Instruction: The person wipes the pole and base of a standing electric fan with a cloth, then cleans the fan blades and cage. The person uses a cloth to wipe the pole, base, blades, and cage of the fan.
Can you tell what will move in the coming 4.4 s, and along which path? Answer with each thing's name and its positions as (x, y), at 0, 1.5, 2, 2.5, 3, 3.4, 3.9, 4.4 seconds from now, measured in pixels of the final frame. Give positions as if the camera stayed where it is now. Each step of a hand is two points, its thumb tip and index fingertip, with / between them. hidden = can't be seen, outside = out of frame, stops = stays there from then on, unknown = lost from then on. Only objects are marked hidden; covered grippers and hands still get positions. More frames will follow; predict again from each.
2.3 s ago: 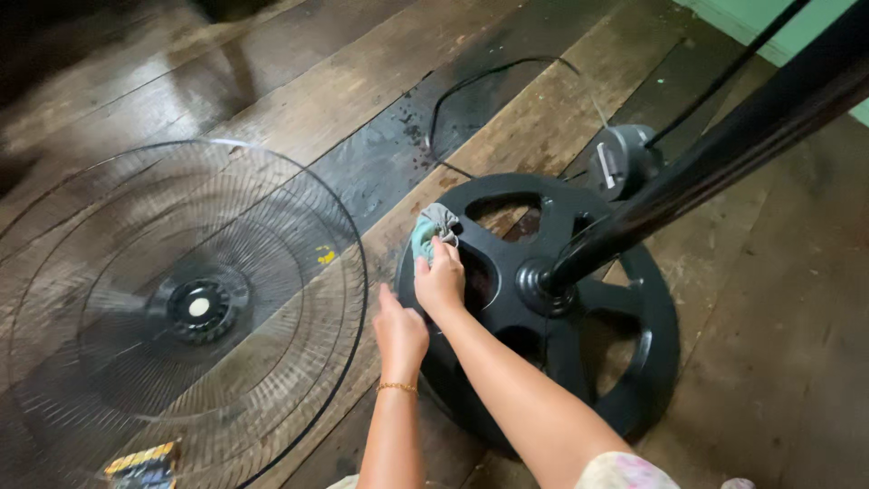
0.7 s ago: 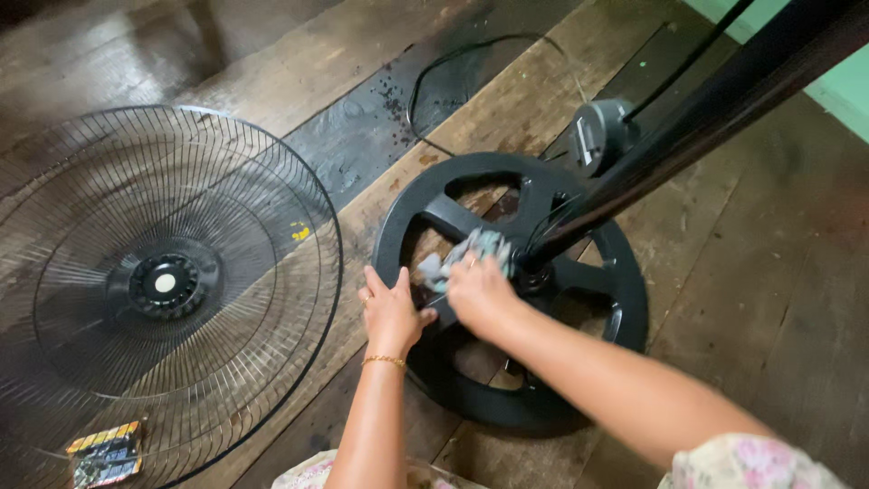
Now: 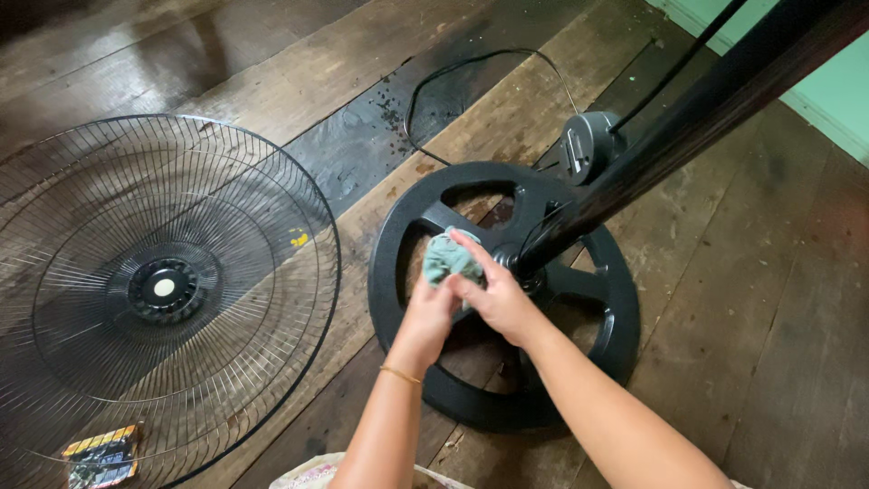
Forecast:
teal and grey cleaning cloth: (449, 259) (427, 269) (406, 238) (412, 301) (421, 213) (447, 287) (467, 273) (446, 372)
left hand: (455, 281)/(450, 254) (417, 271)/(426, 277) (380, 291)/(371, 274) (393, 284)/(368, 273) (403, 301)/(366, 274) (395, 299)/(362, 274) (392, 329)/(376, 283) (389, 327)/(377, 286)
right hand: (455, 277)/(452, 240) (438, 304)/(427, 262) (406, 246)/(410, 233) (422, 312)/(412, 299) (421, 231)/(413, 227) (445, 317)/(443, 281) (470, 295)/(475, 259) (459, 411)/(451, 365)

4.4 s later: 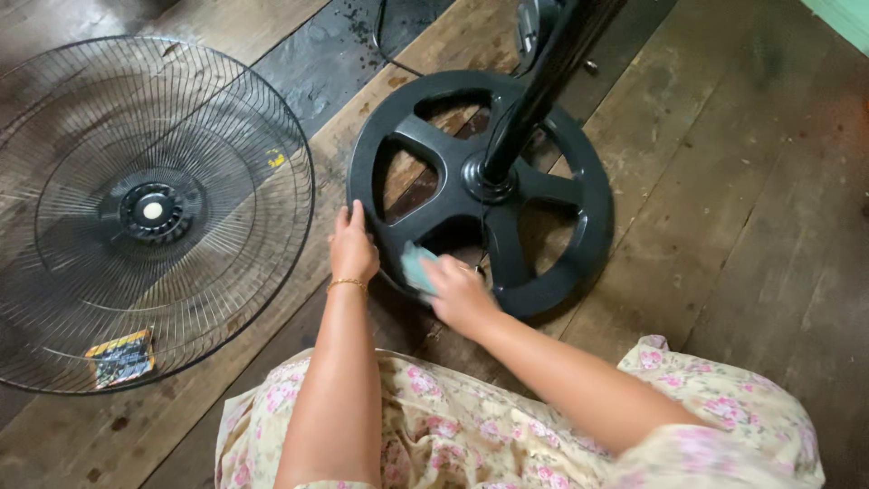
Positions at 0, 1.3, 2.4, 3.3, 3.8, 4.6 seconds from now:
teal and grey cleaning cloth: (420, 269) (489, 252) (444, 275) (443, 215) (438, 204) (488, 218)
left hand: (370, 239)/(355, 200) (429, 184)/(427, 181) (404, 232)/(400, 217) (410, 220)/(402, 214) (413, 226)/(398, 216) (423, 241)/(411, 193)
right hand: (433, 302)/(423, 263) (503, 265)/(484, 251) (445, 292)/(440, 269) (450, 229)/(436, 220) (441, 221)/(437, 211) (492, 226)/(493, 204)

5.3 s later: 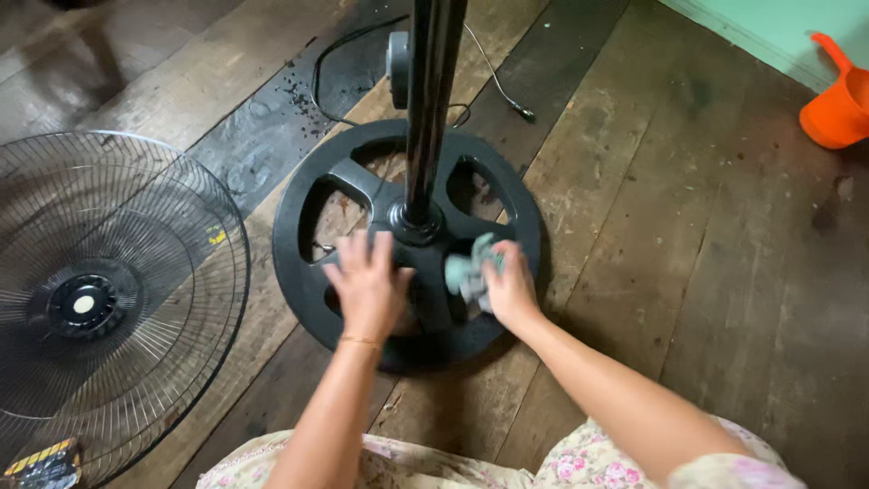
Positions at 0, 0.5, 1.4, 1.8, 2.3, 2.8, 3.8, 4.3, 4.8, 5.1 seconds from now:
teal and grey cleaning cloth: (471, 269) (440, 276) (443, 262) (487, 265) (450, 315) (468, 295) (458, 240) (464, 214) (442, 166) (442, 172)
left hand: (407, 274)/(385, 234) (423, 284)/(404, 232) (453, 306)/(395, 264) (441, 303)/(393, 258) (435, 306)/(390, 257) (434, 305)/(390, 256) (436, 309)/(394, 258) (431, 228)/(396, 189) (429, 217)/(410, 194) (430, 215)/(408, 193)
right hand: (487, 263)/(497, 252) (447, 271)/(442, 268) (455, 278)/(444, 278) (496, 279)/(486, 271) (452, 336)/(441, 312) (474, 308)/(472, 294) (461, 266)/(448, 264) (476, 229)/(464, 211) (440, 181)/(432, 169) (444, 187)/(435, 175)

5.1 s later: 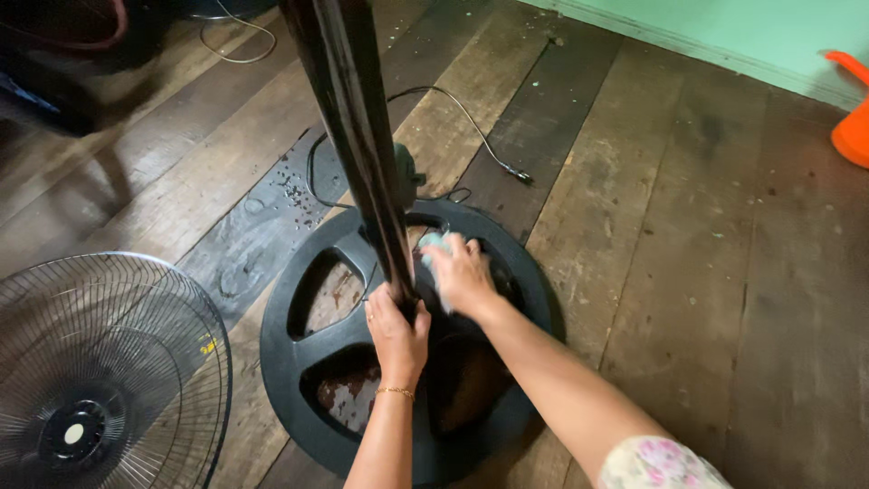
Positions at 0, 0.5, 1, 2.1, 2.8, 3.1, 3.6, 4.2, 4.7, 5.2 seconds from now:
teal and grey cleaning cloth: (433, 250) (495, 238) (455, 289) (498, 285) (458, 219) (429, 252) (453, 214) (514, 350) (505, 271) (515, 346)
right hand: (437, 267)/(426, 254) (497, 234)/(500, 222) (458, 285)/(460, 281) (502, 304)/(496, 294) (461, 220)/(462, 205) (425, 257)/(419, 242) (453, 220)/(449, 201) (522, 373)/(509, 344) (511, 279)/(511, 259) (519, 363)/(514, 335)

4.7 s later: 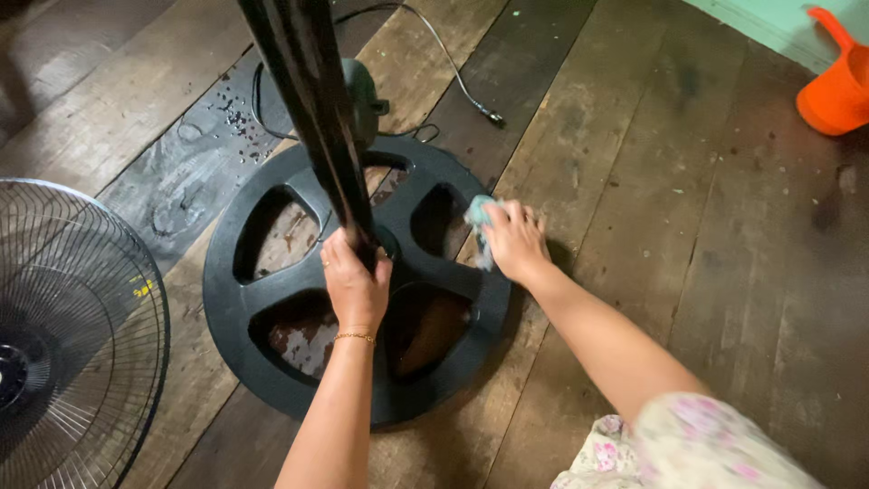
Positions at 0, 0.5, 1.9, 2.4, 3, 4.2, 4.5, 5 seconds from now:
teal and grey cleaning cloth: (481, 221) (486, 297) (297, 160) (348, 148) (402, 162) (396, 190) (327, 146) (401, 129)
right hand: (486, 230)/(487, 209) (488, 313)/(485, 286) (310, 173)/(286, 161) (374, 160)/(355, 152) (394, 150)/(399, 148) (412, 192)/(411, 188) (344, 160)/(331, 146) (385, 135)/(381, 133)

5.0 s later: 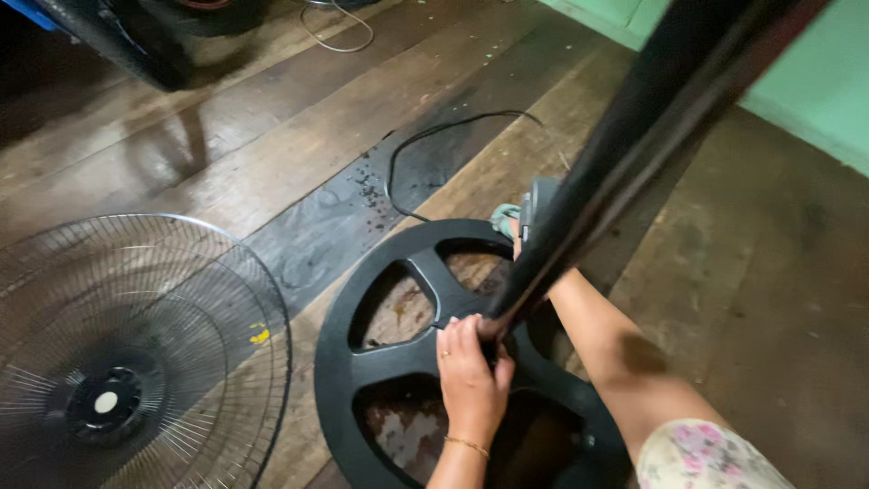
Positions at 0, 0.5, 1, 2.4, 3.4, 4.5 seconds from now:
teal and grey cleaning cloth: (505, 220) (521, 315) (565, 278) (522, 373) (478, 487) (600, 374)
left hand: (499, 353)/(474, 316) (496, 355)/(470, 322) (497, 350)/(472, 320) (467, 479)/(447, 426) outside/(374, 446) outside/(367, 447)
right hand: (489, 224)/(484, 220) (524, 344)/(505, 320) (576, 300)/(566, 275) (508, 401)/(504, 376) outside (610, 395)/(616, 384)

